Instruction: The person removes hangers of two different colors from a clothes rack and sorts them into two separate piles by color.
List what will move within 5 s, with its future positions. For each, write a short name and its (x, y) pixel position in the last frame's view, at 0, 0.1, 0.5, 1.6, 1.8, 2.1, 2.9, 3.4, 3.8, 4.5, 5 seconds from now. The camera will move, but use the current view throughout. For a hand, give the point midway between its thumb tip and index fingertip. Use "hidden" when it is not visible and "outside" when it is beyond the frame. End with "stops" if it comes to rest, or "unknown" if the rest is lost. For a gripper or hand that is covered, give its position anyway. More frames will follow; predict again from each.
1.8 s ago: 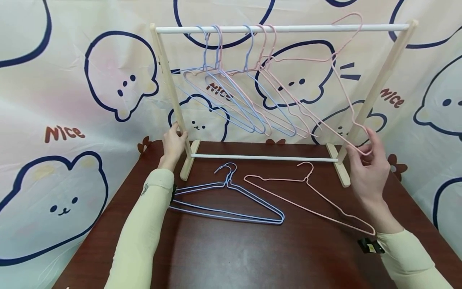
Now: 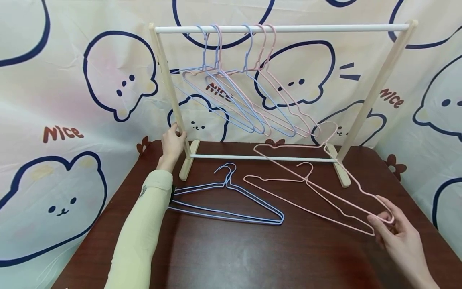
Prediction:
pink wire hanger: (323, 170) (321, 175) (315, 186) (309, 195) stops
right hand: (368, 205) (366, 207) (360, 212) (359, 218) (355, 213) (348, 201) (325, 168) (317, 148) (311, 134) (306, 124) (310, 124)

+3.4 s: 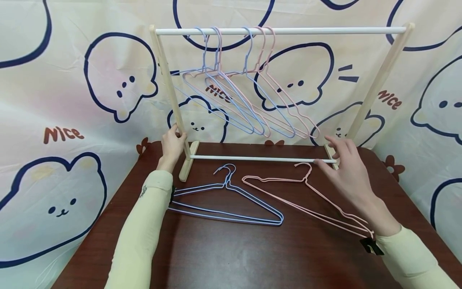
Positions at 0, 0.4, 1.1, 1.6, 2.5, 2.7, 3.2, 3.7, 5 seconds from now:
pink wire hanger: (273, 96) (273, 96) (273, 95) (274, 94) (284, 90) (291, 93) (312, 96) (333, 99) (321, 162)
right hand: (316, 149) (310, 135) (306, 125) (309, 125) (322, 125) (328, 128) (350, 135) (373, 142) (373, 197)

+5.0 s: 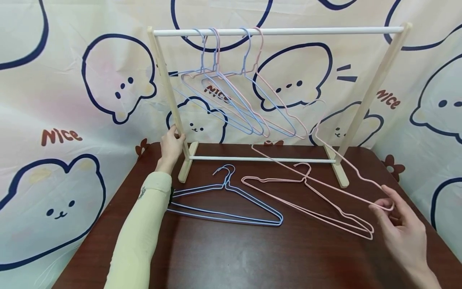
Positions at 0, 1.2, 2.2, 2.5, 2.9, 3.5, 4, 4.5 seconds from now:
pink wire hanger: (320, 162) (312, 187) (306, 195) (302, 202) stops
right hand: (372, 197) (363, 211) (356, 220) (348, 210) (336, 196) (319, 168) (308, 149) (296, 134)

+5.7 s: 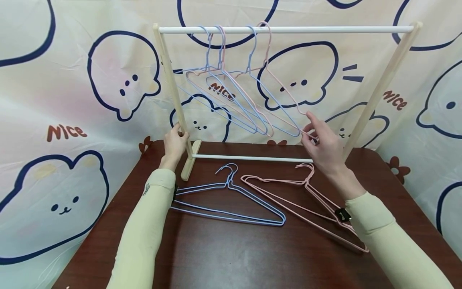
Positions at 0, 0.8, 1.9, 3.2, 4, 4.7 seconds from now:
pink wire hanger: (270, 92) (285, 89) (322, 127) (322, 183) (311, 197) (308, 200)
right hand: (300, 123) (322, 127) (358, 167) (366, 214) (358, 225) (351, 227)

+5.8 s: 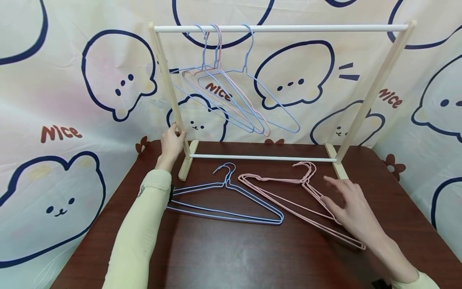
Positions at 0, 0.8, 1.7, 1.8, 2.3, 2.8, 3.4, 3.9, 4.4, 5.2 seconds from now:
blue wire hanger: (248, 92) (248, 92) (248, 92) (248, 92) (249, 92) (252, 91) (269, 83) (272, 102) (280, 123) (239, 174)
right hand: (319, 189) (308, 150) (287, 125) (286, 123) (281, 119) (288, 118) (301, 121) (304, 140) (312, 159) (275, 195)

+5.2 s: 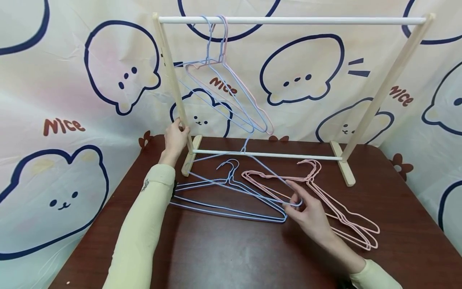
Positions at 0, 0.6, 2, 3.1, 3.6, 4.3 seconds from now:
blue wire hanger: (244, 172) (231, 192) (228, 199) stops
right hand: (280, 194) (266, 203) (270, 178) (266, 121) (260, 118) (263, 115)

